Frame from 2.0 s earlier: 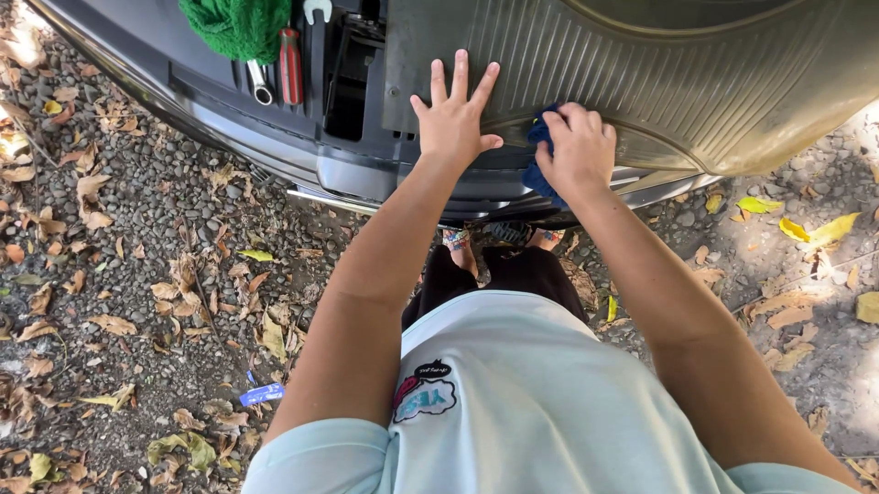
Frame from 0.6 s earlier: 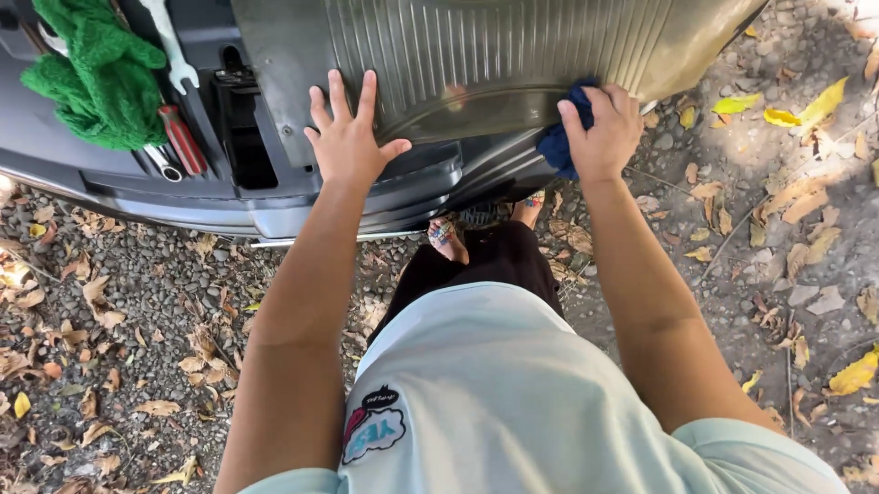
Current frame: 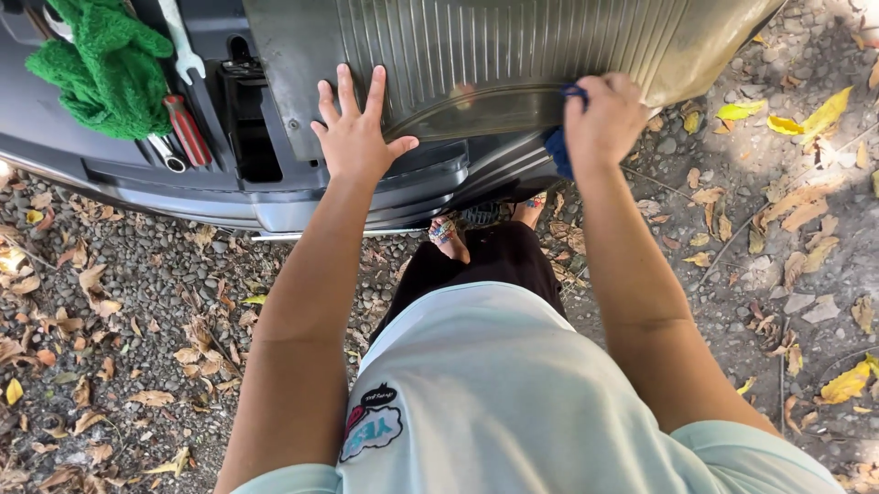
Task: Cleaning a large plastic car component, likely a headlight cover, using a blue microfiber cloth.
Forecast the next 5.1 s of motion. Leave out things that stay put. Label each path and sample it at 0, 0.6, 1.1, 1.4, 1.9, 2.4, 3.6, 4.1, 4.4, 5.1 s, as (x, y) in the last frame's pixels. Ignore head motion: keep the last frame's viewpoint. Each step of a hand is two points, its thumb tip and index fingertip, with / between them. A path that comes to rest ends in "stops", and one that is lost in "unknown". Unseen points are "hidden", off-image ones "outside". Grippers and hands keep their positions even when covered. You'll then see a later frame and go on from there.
blue cloth: (566, 130) (614, 156) (598, 136) (594, 137) (573, 140) (486, 116) outside outside outside (759, 133)
ribbed translucent plastic cover: (497, 38) (497, 38) (497, 38) (497, 38) (497, 38) (497, 38) (497, 38) (535, 32) (535, 49) (500, 66)
left hand: (416, 140)/(376, 69) (414, 140)/(376, 70) (416, 138)/(378, 68) (417, 138)/(378, 67) (416, 140)/(378, 66) (380, 140)/(366, 68) (402, 148)/(373, 93) (431, 17)/outside outside/(410, 8) (405, 175)/(425, 153)
right hand: (576, 94)/(579, 88) (648, 118)/(656, 113) (628, 103)/(628, 92) (618, 107)/(617, 96) (595, 98)/(595, 96) (431, 109)/(422, 106) outside outside outside (772, 114)/(784, 63)

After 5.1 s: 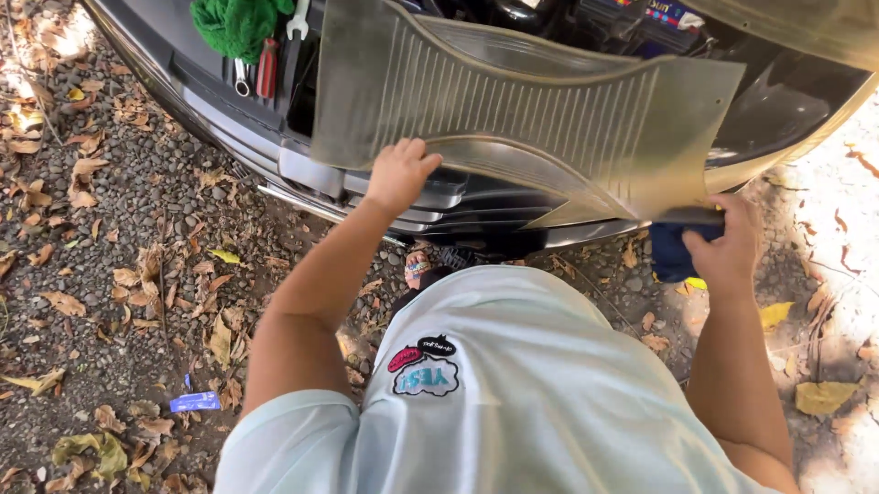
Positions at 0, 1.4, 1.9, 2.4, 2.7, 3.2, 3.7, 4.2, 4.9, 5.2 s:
blue cloth: (680, 243) (564, 77) (655, 163) (534, 122) (508, 139) (477, 142) (517, 60) (393, 50) (431, 73) (474, 86)
left hand: (412, 168)/(435, 160) (426, 162)/(419, 92) (427, 162)/(422, 89) (421, 166)/(428, 91) (426, 160)/(416, 82) (427, 156)/(417, 82) (431, 164)/(416, 86) (434, 164)/(409, 111) (452, 98)/(427, 44) (478, 137)/(490, 98)
right hand: (692, 233)/(707, 197) (548, 116)/(570, 83) (659, 191)/(679, 165) (526, 138)/(524, 100) (485, 175)/(494, 145) (463, 167)/(466, 147) (499, 76)/(515, 52) (394, 64)/(405, 36) (516, 98)/(536, 68) (520, 104)/(537, 69)

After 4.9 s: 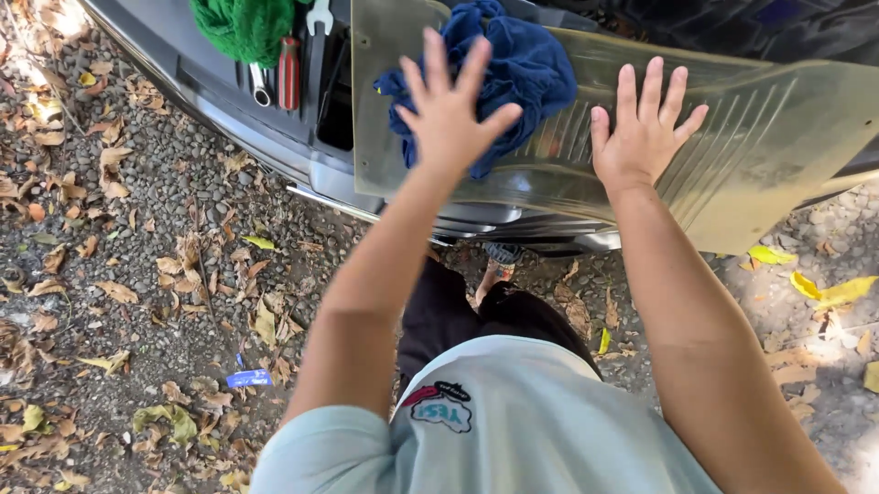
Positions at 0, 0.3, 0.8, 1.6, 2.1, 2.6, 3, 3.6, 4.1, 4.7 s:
blue cloth: (494, 82) (544, 87) (552, 83) (404, 97) (568, 111) (550, 132) (526, 147) (509, 124) (792, 198) (617, 98)
ribbed translucent plastic cover: (597, 126) (597, 126) (597, 126) (597, 126) (597, 126) (589, 124) (586, 130) (575, 125) (578, 133) (566, 139)
left hand: (520, 111)/(491, 48) (546, 148)/(565, 104) (553, 133)/(584, 106) (396, 130)/(409, 102) (592, 193)/(613, 129) (456, 176)/(455, 92) (429, 153)/(453, 95) (431, 152)/(449, 91) (427, 165)/(438, 106) (537, 208)/(542, 140)
right hand: (599, 103)/(628, 63) (603, 108)/(630, 64) (599, 107)/(630, 69) (599, 106)/(629, 67) (610, 93)/(631, 58) (527, 183)/(581, 107) (522, 192)/(538, 161) (505, 171)/(512, 132) (773, 212)/(842, 199) (567, 145)/(576, 114)

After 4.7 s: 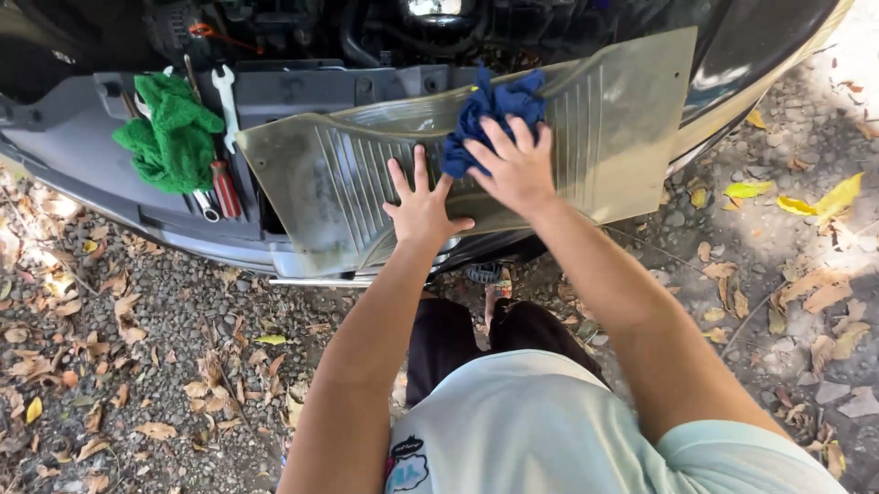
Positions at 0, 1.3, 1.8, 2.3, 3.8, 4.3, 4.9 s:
blue cloth: (494, 117) (683, 148) (614, 89) (541, 97) (450, 189) (439, 235) (369, 177)
left hand: (469, 227)/(452, 170) (473, 224)/(457, 157) (479, 222)/(458, 156) (479, 223)/(458, 155) (413, 221)/(367, 169) (415, 220)/(366, 169) (414, 220)/(357, 182)
right hand: (473, 167)/(465, 141) (660, 156)/(693, 146) (598, 113)/(603, 95) (525, 130)/(527, 111) (467, 205)/(446, 191) (451, 240)/(435, 231) (398, 201)/(383, 194)

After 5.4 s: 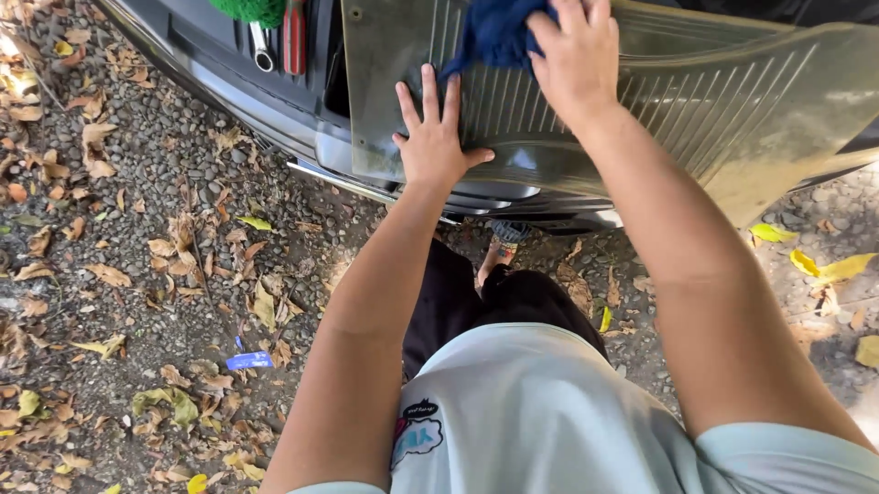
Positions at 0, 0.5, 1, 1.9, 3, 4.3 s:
blue cloth: (501, 30) (558, 45) (688, 50) (629, 160) outside outside
ribbed translucent plastic cover: (604, 99) (604, 99) (604, 99) (609, 107) (860, 55) outside
left hand: (492, 157)/(452, 78) (492, 154)/(451, 72) (492, 148)/(449, 69) (488, 148)/(447, 66) (635, 117)/(655, 44) outside
right hand: (535, 51)/(535, 22) (592, 99)/(574, 81) (658, 123)/(666, 96) (650, 188)/(642, 189) outside outside

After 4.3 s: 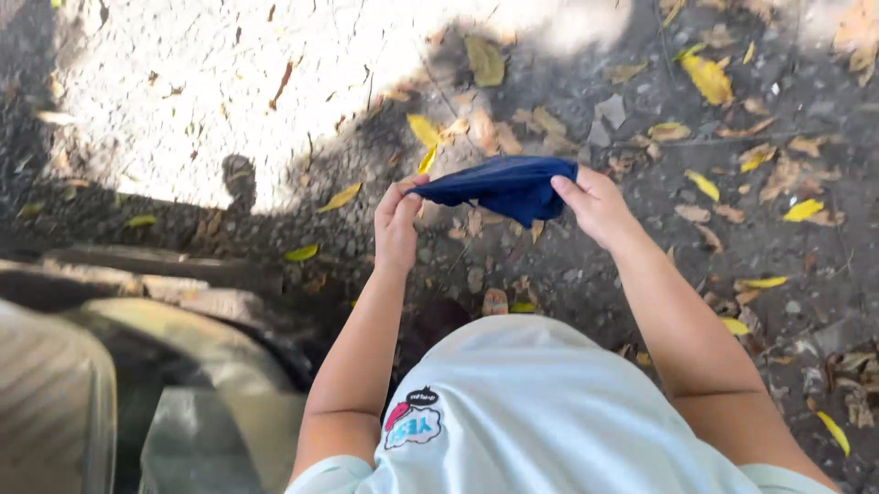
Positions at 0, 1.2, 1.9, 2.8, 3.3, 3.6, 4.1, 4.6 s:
blue cloth: (501, 185) outside outside outside outside outside outside outside
left hand: (416, 194)/(424, 198) outside outside outside outside outside outside outside
right hand: (558, 176)/(549, 177) outside outside outside outside outside outside outside

